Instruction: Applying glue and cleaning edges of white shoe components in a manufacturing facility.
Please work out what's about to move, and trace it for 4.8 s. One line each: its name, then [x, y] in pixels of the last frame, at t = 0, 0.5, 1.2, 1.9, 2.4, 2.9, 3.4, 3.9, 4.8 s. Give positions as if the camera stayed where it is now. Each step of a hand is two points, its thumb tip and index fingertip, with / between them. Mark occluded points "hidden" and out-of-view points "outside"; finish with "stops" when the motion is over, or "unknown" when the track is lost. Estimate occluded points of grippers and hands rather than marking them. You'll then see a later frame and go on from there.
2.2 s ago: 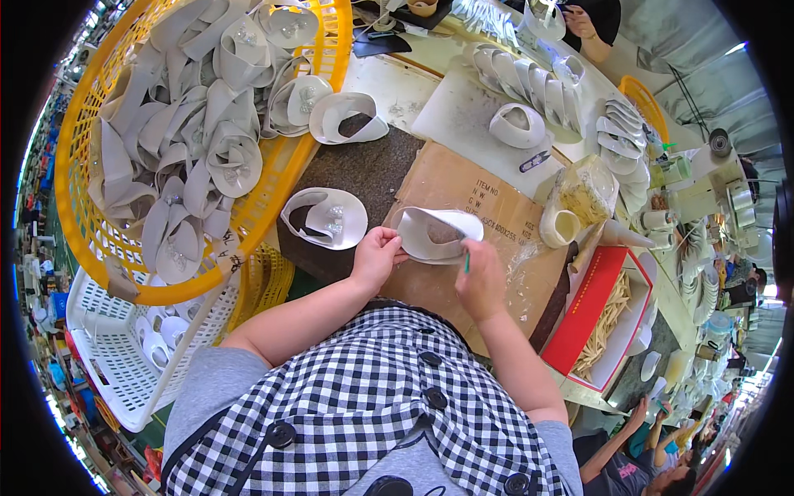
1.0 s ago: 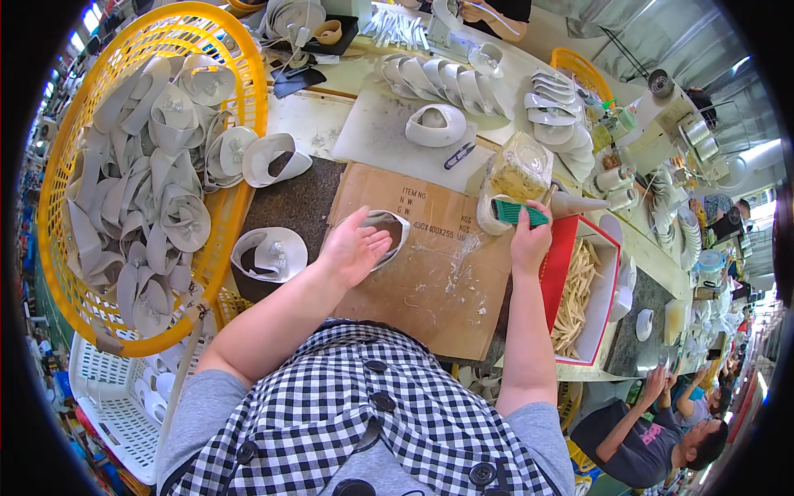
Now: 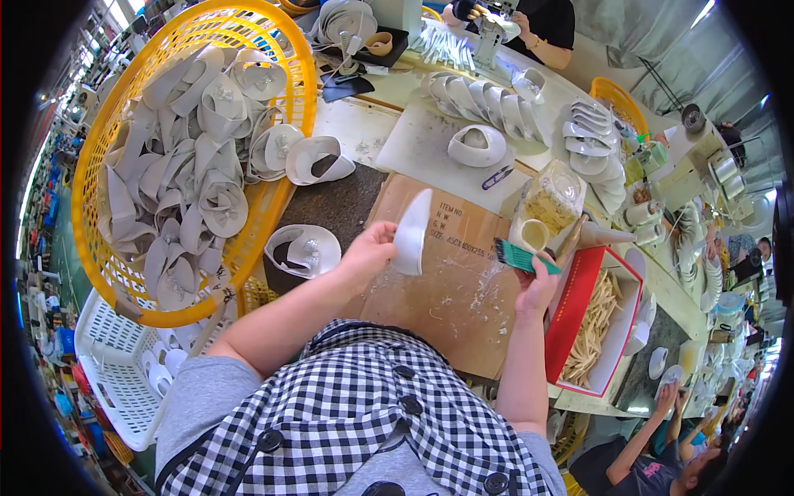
green glue brush: [524, 258] [423, 240] [451, 280] [465, 289] [525, 254] [554, 250] [383, 221] [435, 289] [462, 269]
white shoe upper: [412, 232] [411, 244] [431, 257] [409, 249] [392, 272] stops
left hand: [400, 251]/[406, 231] [394, 246]/[409, 245] [425, 262]/[438, 259] [385, 241]/[407, 238] [362, 270]/[381, 273] [365, 260]/[379, 257] [367, 260]/[380, 260] [365, 268]/[380, 263] [367, 273]/[379, 269]
right hand: [538, 257]/[542, 252] [436, 241]/[432, 233] [449, 305]/[447, 283] [474, 294]/[486, 288] [528, 252]/[537, 247] [564, 245]/[570, 240] [377, 208]/[385, 205] [445, 273]/[449, 279] [474, 261]/[480, 262]

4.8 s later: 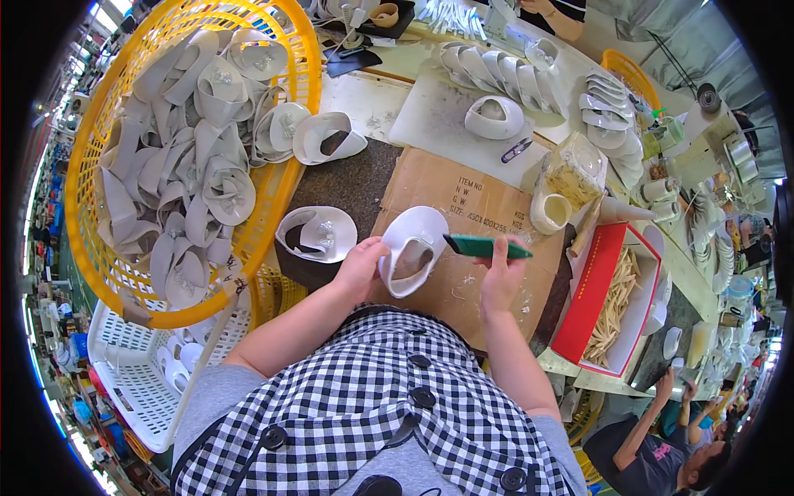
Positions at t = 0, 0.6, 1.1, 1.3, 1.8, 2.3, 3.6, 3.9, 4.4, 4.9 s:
green glue brush: [486, 247] [468, 244] [469, 236] [473, 233] [435, 244] [450, 212] [526, 352] [476, 368] [510, 325] [507, 278]
white shoe upper: [412, 250] [406, 250] [224, 334] [164, 343] [224, 372] hidden hidden hidden hidden hidden
white shoe upper with bow: [494, 117] [494, 117] [494, 117] [494, 117] [494, 117] [494, 117] [495, 243] [449, 237] [449, 260] [444, 281]
left hand: [387, 253]/[398, 248] [395, 278]/[384, 260] [220, 342]/[204, 328] [163, 355]/[159, 350] [185, 333]/[191, 336] [131, 327]/[138, 324] [463, 252]/[459, 249] [450, 245]/[466, 236] [455, 288]/[462, 261] [462, 283]/[474, 273]
right hand: [500, 239]/[504, 240] [476, 239]/[481, 231] [477, 225]/[478, 221] [481, 225]/[482, 219] [443, 231]/[450, 226] [450, 175]/[448, 175] [557, 325]/[555, 313] [462, 361]/[467, 353] [488, 313]/[497, 296] [470, 300]/[493, 283]

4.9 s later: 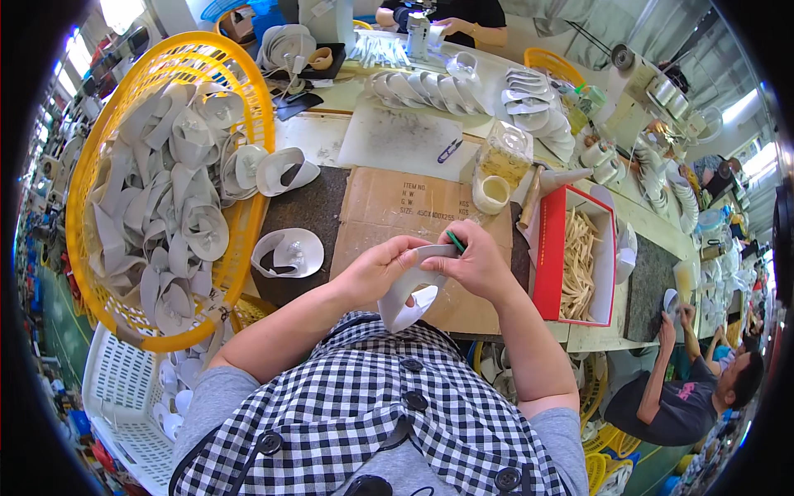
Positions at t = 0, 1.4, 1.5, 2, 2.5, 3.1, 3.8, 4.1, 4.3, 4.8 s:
green glue brush: [455, 242] [460, 251] [461, 251] [466, 262] [465, 320] [473, 321] [468, 319] [464, 311] stops
white shoe upper with bow: [413, 285] [434, 213] [435, 220] [412, 231] [399, 138] [424, 39] [441, 41] [414, 25] [397, 23] [373, 29]
left hand: [417, 255]/[427, 248] [416, 183]/[428, 178] [428, 199]/[436, 171] [435, 205]/[448, 186] [424, 106]/[428, 92] [460, 1]/outside [474, 3]/[477, 7] outside outside outside
right hand: [427, 267]/[445, 251] [459, 256]/[459, 249] [446, 248]/[453, 237] [459, 260]/[468, 251] [457, 321]/[467, 322] [462, 324]/[473, 327] [461, 322]/[469, 324] [458, 315]/[466, 315] stops

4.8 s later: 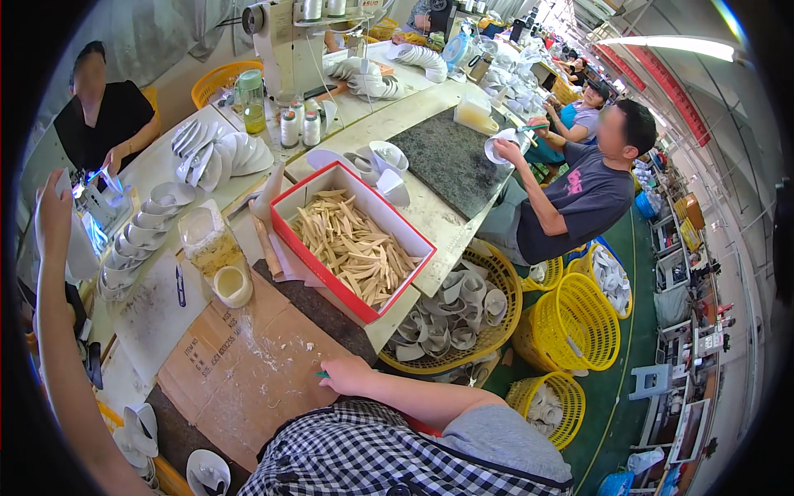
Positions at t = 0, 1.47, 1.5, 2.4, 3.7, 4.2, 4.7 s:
green glue brush: [324, 374] [204, 268] [204, 269] [332, 267] [362, 305] [339, 314] [301, 319]
white shoe upper with bow: [72, 236] [164, 233] [167, 232] [259, 260] [302, 284] [290, 304] [270, 344]
left hand: [59, 192]/[56, 170] [150, 213]/[148, 184] [150, 214]/[148, 185] [226, 275]/[215, 216] [282, 260]/[278, 238] [259, 291]/[262, 271] [254, 353]/[254, 319]
right hand: [322, 384]/[329, 374] [204, 265]/[174, 220] [203, 266]/[175, 219] [291, 266]/[303, 255] [323, 302]/[349, 293] [318, 311]/[314, 285] [276, 327]/[280, 330]

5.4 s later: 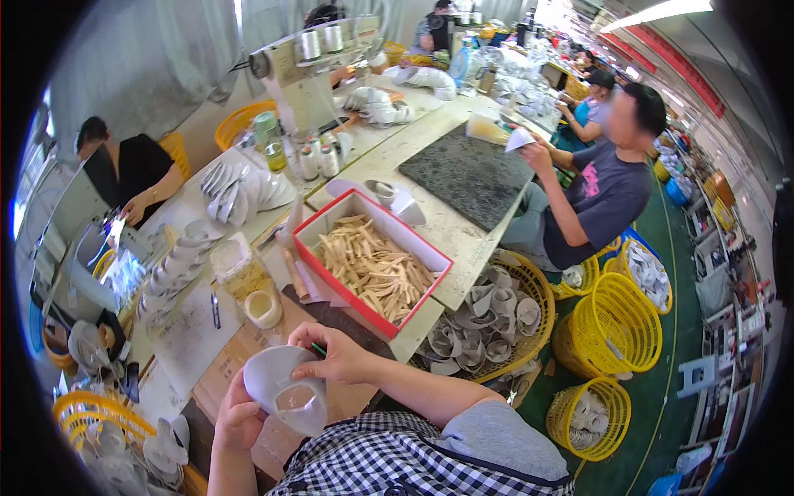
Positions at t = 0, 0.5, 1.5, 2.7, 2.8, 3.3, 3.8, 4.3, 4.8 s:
green glue brush: [319, 348] [315, 384] [284, 291] [238, 373] [244, 375] [259, 396] [224, 365] [240, 392] [240, 406]
white shoe upper with bow: [287, 387] [271, 406] [224, 396] [231, 382] [230, 383] [225, 391] [195, 373] [230, 412] [230, 418]
left hand: [255, 402]/[252, 360] [240, 402]/[257, 400] [203, 386]/[209, 382] [212, 373]/[216, 370] [213, 376]/[215, 372] [214, 391]/[216, 385] [197, 383]/[190, 374] [248, 436]/[226, 426] [238, 439]/[241, 440]
right hand: [295, 377]/[292, 353] [292, 396]/[291, 382] [282, 291]/[281, 282] [237, 372]/[230, 367] [245, 372]/[239, 366] [260, 400]/[250, 395] [226, 363]/[220, 357] [237, 386]/[233, 381] [237, 398]/[231, 391]

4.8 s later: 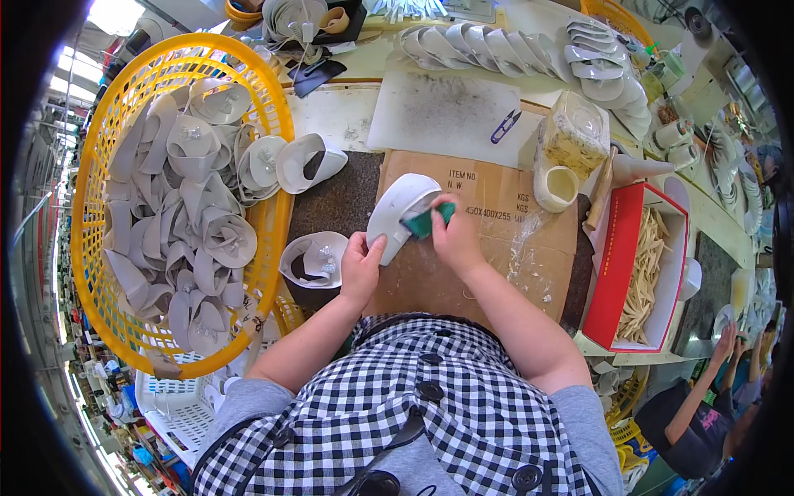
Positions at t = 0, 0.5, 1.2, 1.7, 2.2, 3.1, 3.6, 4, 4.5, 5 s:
green glue brush: [428, 221] [544, 233] [594, 201] [417, 208] [467, 249] [537, 239] [587, 191] [581, 212] [469, 261] [483, 267]
white shoe upper with bow: [399, 213] [418, 206] [427, 220] [423, 228] [436, 235] [422, 234] [427, 247] [433, 232] [431, 230] [430, 224]
left hand: [381, 236]/[380, 237] [386, 235]/[387, 224] [405, 236]/[386, 228] [407, 242]/[398, 237] [403, 247]/[402, 247] [413, 254]/[418, 241] [402, 241]/[418, 233] [414, 239]/[428, 231] [406, 227]/[427, 224] [396, 213]/[423, 209]
right hand: [435, 212]/[438, 201] [546, 228]/[551, 221] [600, 196]/[605, 191] [423, 215]/[417, 204] [474, 265]/[457, 244] [541, 234]/[542, 228] [592, 189]/[596, 183] [589, 203]/[593, 198] [477, 264]/[467, 256] [486, 280]/[478, 276]

